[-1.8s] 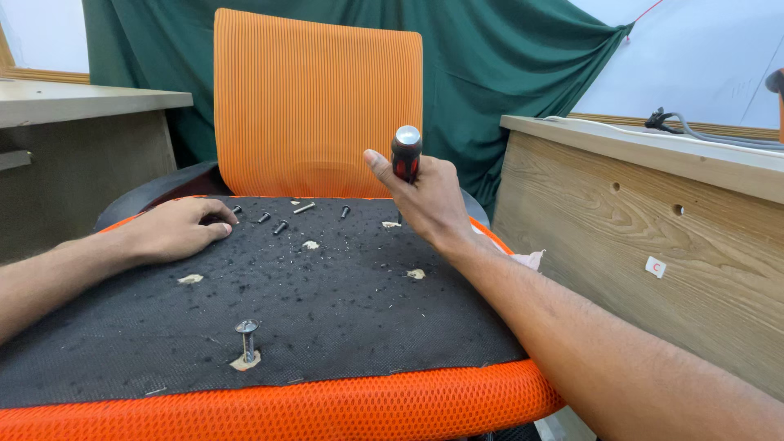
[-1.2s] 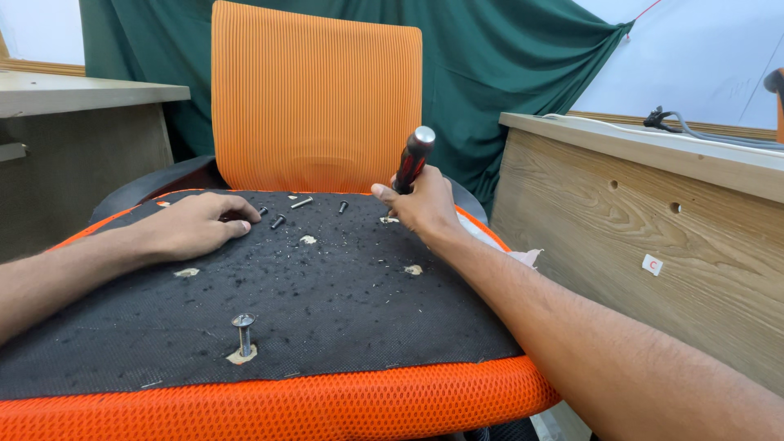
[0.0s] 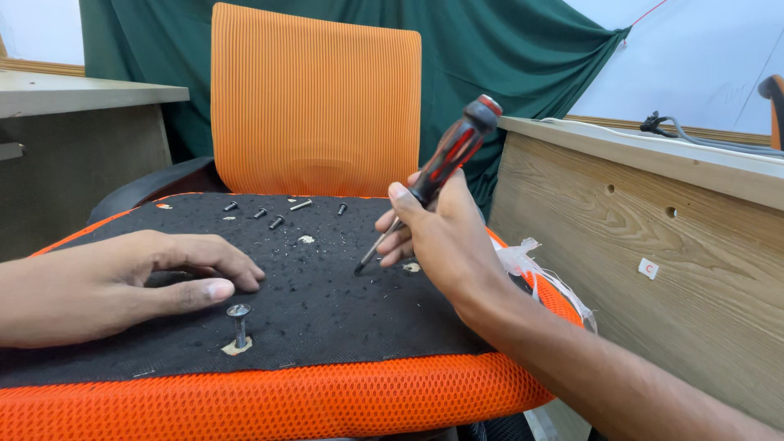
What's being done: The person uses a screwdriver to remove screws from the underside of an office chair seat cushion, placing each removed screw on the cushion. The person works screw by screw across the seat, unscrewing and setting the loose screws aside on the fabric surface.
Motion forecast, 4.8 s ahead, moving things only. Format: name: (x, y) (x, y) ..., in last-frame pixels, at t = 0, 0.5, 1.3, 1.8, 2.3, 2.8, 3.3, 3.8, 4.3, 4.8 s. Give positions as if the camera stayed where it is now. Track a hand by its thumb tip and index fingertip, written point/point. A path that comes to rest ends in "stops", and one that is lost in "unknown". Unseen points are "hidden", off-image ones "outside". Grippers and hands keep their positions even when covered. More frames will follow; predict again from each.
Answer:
red and black screwdriver: (429, 181) (456, 218) (405, 199) (311, 180) (272, 170) (264, 172) (228, 177) (241, 171) (253, 166) (267, 168)
long silver screw with wide head: (239, 325) (239, 325) (239, 325) (250, 324) (253, 342) (255, 340) (251, 340) (245, 344) stops
left hand: (229, 281)/(251, 284) (203, 265)/(211, 265) (257, 315)/(271, 289) (256, 316)/(257, 299) (261, 308)/(255, 301) (255, 313)/(256, 299) (246, 305)/(243, 306) (254, 308)/(251, 304) (258, 311)/(261, 301) (259, 311)/(257, 308)
right hand: (400, 187)/(409, 191) (412, 241)/(427, 219) (347, 221)/(354, 222) (265, 216)/(283, 208) (234, 218)/(273, 201) (241, 235)/(244, 237) (217, 243)/(214, 253) (227, 237)/(224, 243) (241, 243)/(248, 241) (246, 235)/(246, 232)

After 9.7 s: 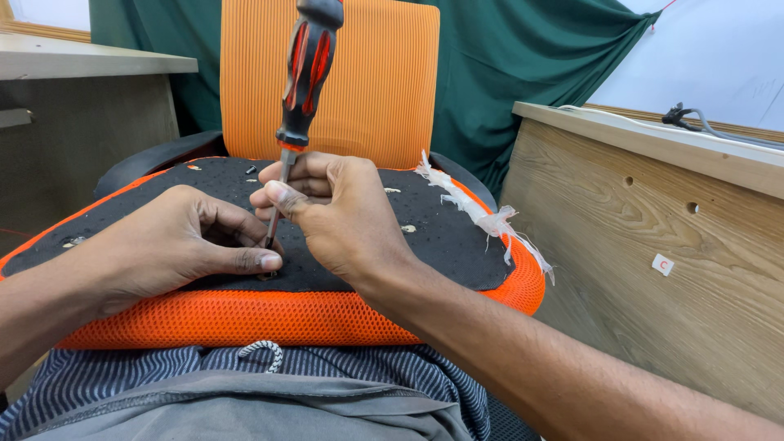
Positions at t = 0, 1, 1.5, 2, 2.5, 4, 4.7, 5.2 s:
red and black screwdriver: (294, 129) (307, 132) (301, 131) (293, 128) (264, 125) (293, 132) (300, 132) (302, 134)
right hand: (266, 187)/(263, 178) (275, 193)/(276, 189) (277, 191)/(271, 185) (268, 180)/(262, 175) (255, 186)/(260, 182) stops

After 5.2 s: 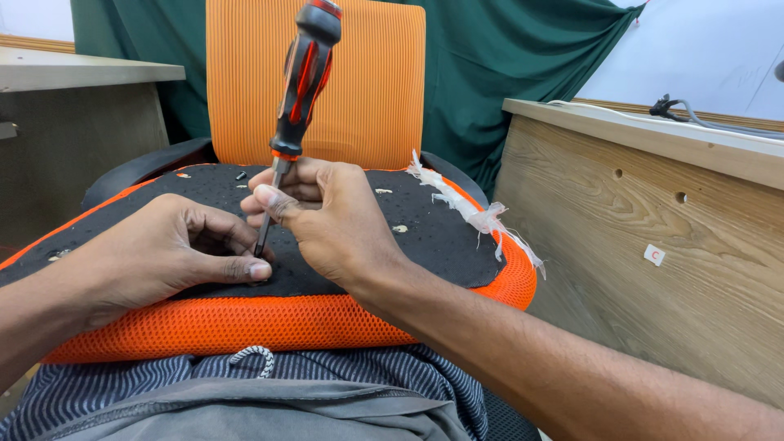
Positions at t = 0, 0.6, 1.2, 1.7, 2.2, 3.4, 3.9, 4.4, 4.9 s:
right hand: (253, 190)/(251, 185) (259, 193)/(258, 193) (262, 196)/(261, 191) (254, 198)/(259, 202) (262, 201)/(259, 199) (268, 198)/(258, 198) (269, 198)/(261, 199) (260, 200)/(265, 210) (274, 201)/(270, 202)

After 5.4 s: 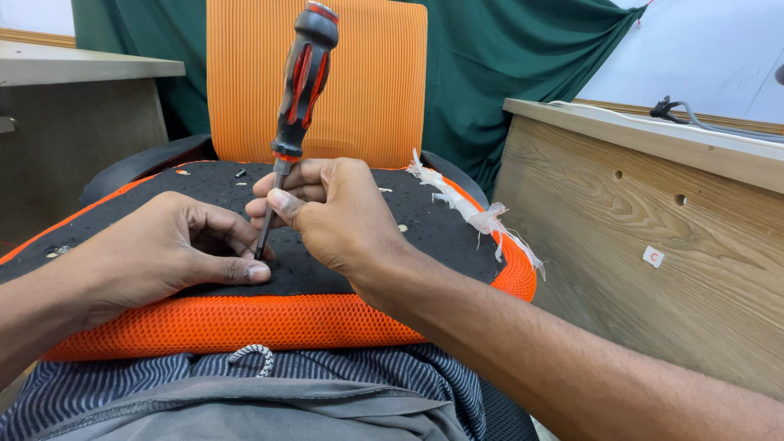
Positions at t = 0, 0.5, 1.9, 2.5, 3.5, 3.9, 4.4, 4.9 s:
right hand: (270, 194)/(261, 193) (266, 194)/(258, 190) (265, 195)/(266, 194) (261, 196)/(265, 193) (268, 196)/(263, 193) (270, 203)/(282, 195) (262, 205)/(270, 195) (269, 199)/(266, 194)

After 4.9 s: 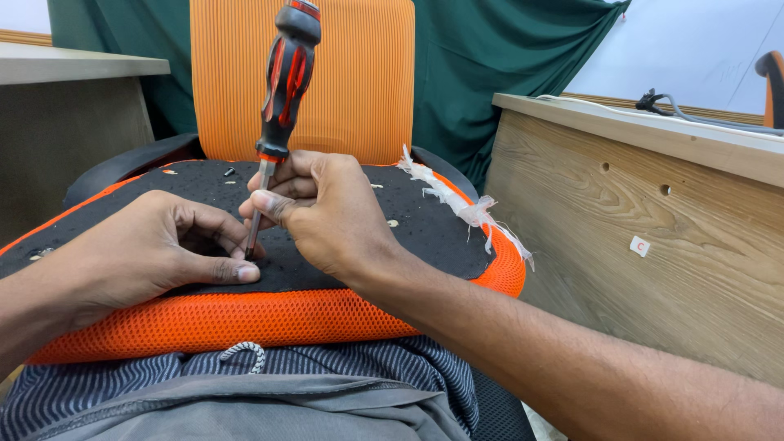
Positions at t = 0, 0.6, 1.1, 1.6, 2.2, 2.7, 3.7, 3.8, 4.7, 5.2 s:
red and black screwdriver: (274, 136) (268, 138) (273, 135) (277, 136) (259, 137) (272, 136) (280, 135) (281, 137) (289, 139) (293, 144)
right hand: (254, 194)/(251, 189) (248, 198)/(248, 191) (253, 191)/(250, 185) (255, 191)/(253, 182) (237, 197)/(234, 188) (244, 198)/(241, 191) (253, 201)/(257, 195) (252, 198)/(250, 189) (261, 205)/(260, 196) (264, 204)/(258, 197)

